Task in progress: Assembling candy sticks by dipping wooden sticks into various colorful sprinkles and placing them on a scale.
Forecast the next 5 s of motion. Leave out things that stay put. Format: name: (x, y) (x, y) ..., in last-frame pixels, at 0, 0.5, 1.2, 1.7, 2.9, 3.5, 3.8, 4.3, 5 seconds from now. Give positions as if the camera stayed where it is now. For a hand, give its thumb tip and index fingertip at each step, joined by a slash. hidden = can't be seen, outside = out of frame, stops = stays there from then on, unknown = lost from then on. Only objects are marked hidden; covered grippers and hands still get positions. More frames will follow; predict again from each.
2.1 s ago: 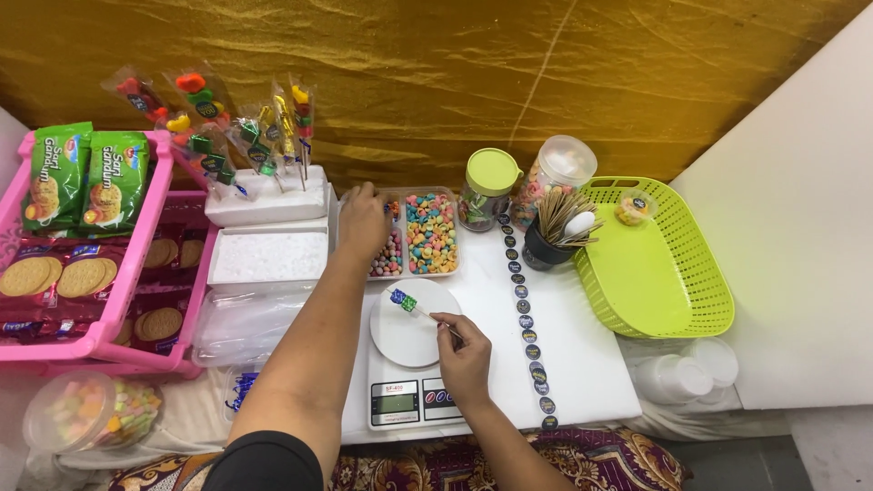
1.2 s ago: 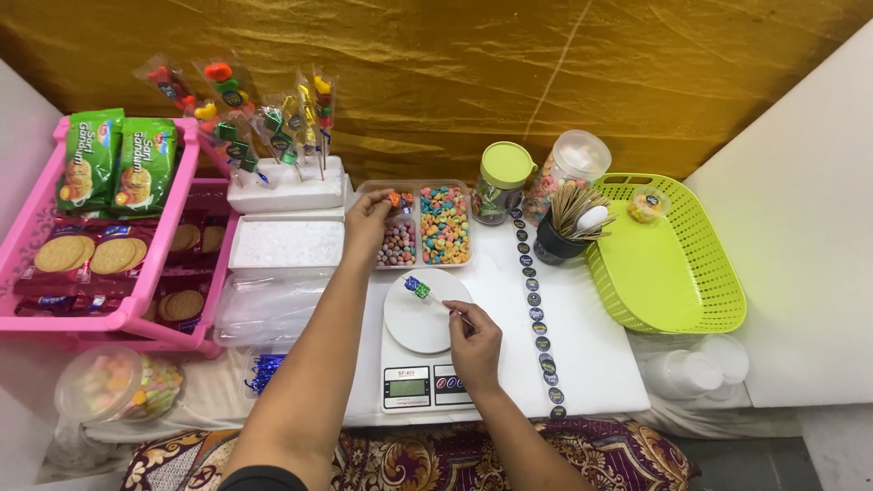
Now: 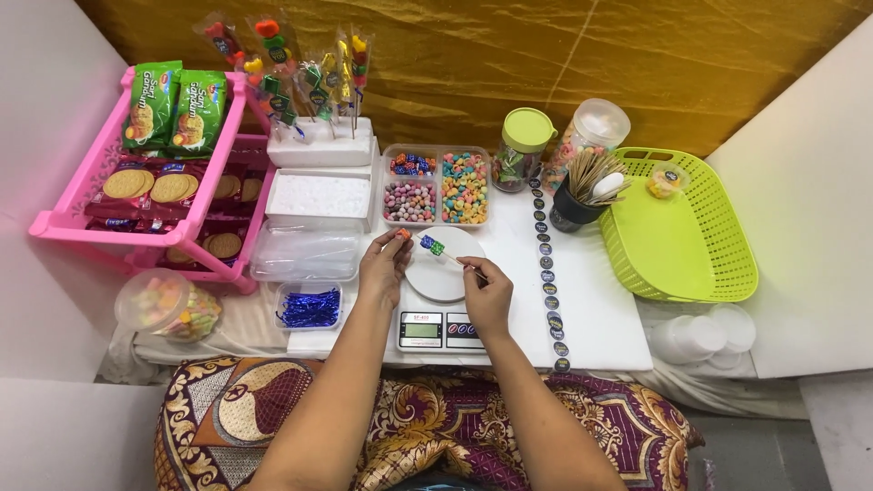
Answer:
wooden skewer with blue and green candies: (445, 254) (442, 254) (444, 252) (444, 253) (444, 255) (471, 248) (473, 253) stops
orange cube candy: (404, 235) (409, 234) (417, 237) (417, 239) (419, 238) (447, 231) (450, 235) stops
left hand: (402, 236)/(397, 231) (406, 234)/(399, 234) (416, 235)/(411, 234) (417, 238)/(411, 236) (413, 236)/(407, 233) (399, 262)/(398, 254) (403, 263)/(403, 256) stops
right hand: (469, 271)/(457, 261) (468, 271)/(456, 261) (468, 270)/(456, 261) (465, 271)/(454, 261) (465, 272)/(453, 261) (489, 266)/(479, 255) (490, 270)/(481, 260) (496, 263)/(493, 254) (585, 164)/(590, 156)

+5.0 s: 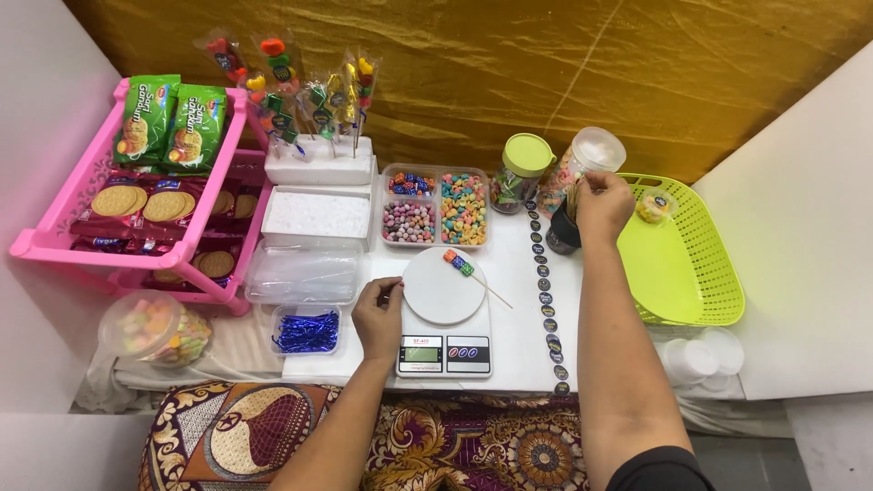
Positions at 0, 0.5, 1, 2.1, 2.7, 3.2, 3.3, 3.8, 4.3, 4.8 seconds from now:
thin wooden skewer: hidden (595, 189) (529, 227) (426, 294) (425, 296) (424, 294) (423, 295) (436, 286) (449, 283) (443, 283)
red cube candy: hidden hidden hidden hidden hidden hidden (410, 170) (396, 220) (403, 252) (410, 254)
left hand: (400, 286)/(401, 282) (390, 283)/(399, 291) (391, 284)/(405, 292) (416, 186)/(411, 179) (405, 179)/(414, 172) (414, 182)/(416, 175) (412, 179)/(413, 167) (390, 218)/(389, 216) (404, 257)/(393, 242) (408, 260)/(400, 245)
right hand: (581, 185)/(586, 178) (612, 170)/(615, 168) (536, 236)/(533, 225) (456, 315)/(437, 293) (456, 315)/(438, 296) (457, 315)/(439, 295) (458, 315)/(439, 296) (468, 312)/(446, 294) (471, 314)/(454, 291) (466, 305)/(452, 294)

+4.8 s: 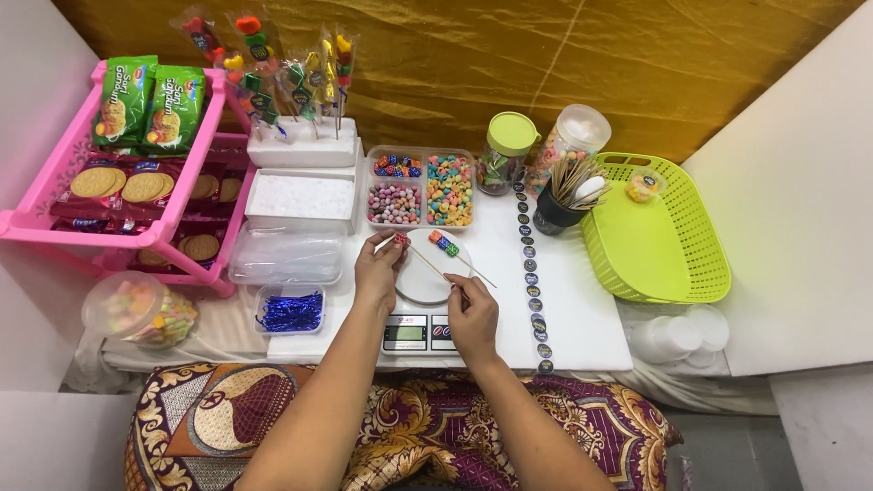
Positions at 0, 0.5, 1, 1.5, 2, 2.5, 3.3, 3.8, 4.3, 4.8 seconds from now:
red cube candy: (401, 240) (405, 239) (409, 241) (412, 243) (414, 245) (417, 248) (423, 251) stops
left hand: (399, 246)/(391, 231) (403, 245)/(401, 233) (407, 246)/(405, 235) (410, 247)/(410, 236) (413, 249)/(412, 239) (416, 252)/(416, 240) (423, 258)/(423, 245) (418, 250)/(402, 240) stops

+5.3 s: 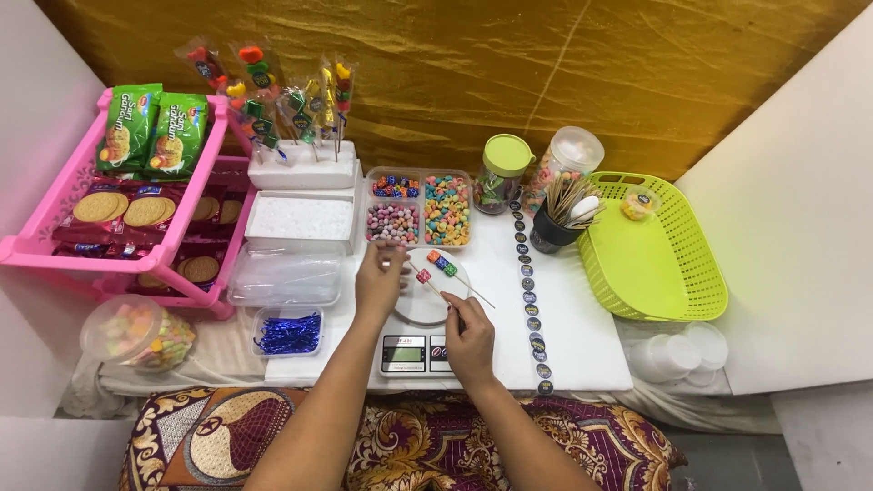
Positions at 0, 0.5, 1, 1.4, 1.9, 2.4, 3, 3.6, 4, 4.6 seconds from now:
blue cube candy: hidden hidden hidden (407, 172) (400, 223) (389, 252) (395, 267) (398, 269) (402, 273) (409, 274)
left hand: (403, 249)/(399, 246) (393, 200)/(398, 183) (401, 179)/(406, 178) (405, 174)/(408, 163) (398, 226)/(405, 212) (389, 262)/(388, 235) (392, 274)/(397, 252) (394, 273)/(402, 255) (404, 282)/(408, 258) (410, 284)/(413, 260)

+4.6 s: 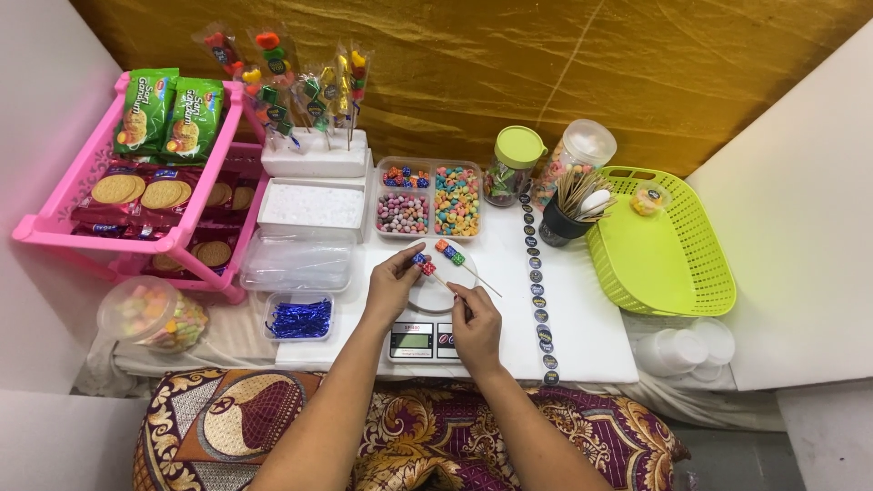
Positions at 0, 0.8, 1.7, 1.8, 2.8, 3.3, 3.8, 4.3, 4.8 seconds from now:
left hand: (420, 269)/(424, 245) (403, 268)/(407, 251) (392, 185)/(399, 177) (392, 181)/(401, 173) (401, 174)/(408, 165) (404, 178)/(409, 170) (413, 167)/(411, 166) (410, 178)/(406, 177) (412, 182)/(406, 179)

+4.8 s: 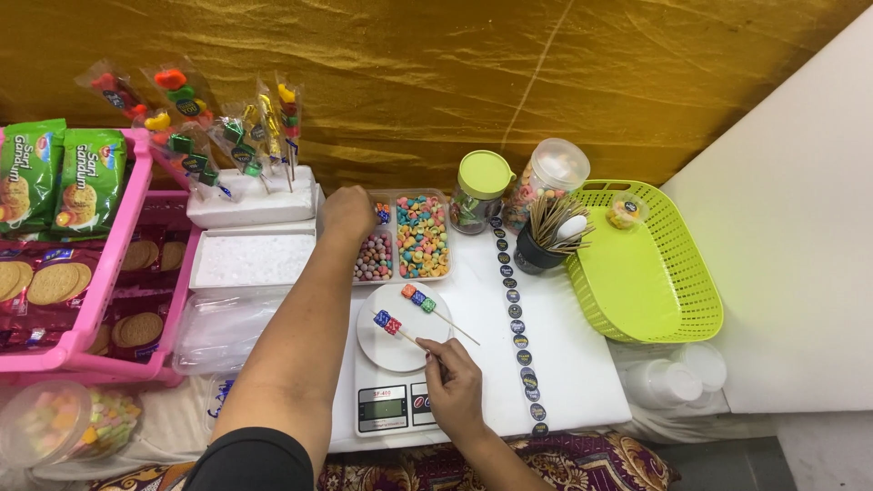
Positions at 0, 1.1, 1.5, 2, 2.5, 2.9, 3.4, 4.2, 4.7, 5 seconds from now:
orange cube candy: hidden (367, 207) (357, 257) (366, 304) (364, 310) (362, 312) (362, 314) (367, 316) stops
left hand: (368, 218)/(361, 215) (358, 214)/(356, 193) (353, 266)/(343, 251) (364, 313)/(355, 295) (357, 314)/(350, 298) (360, 323)/(350, 294) (360, 323)/(355, 296) (364, 323)/(366, 298) (367, 325)/(373, 300) (368, 326)/(375, 302)

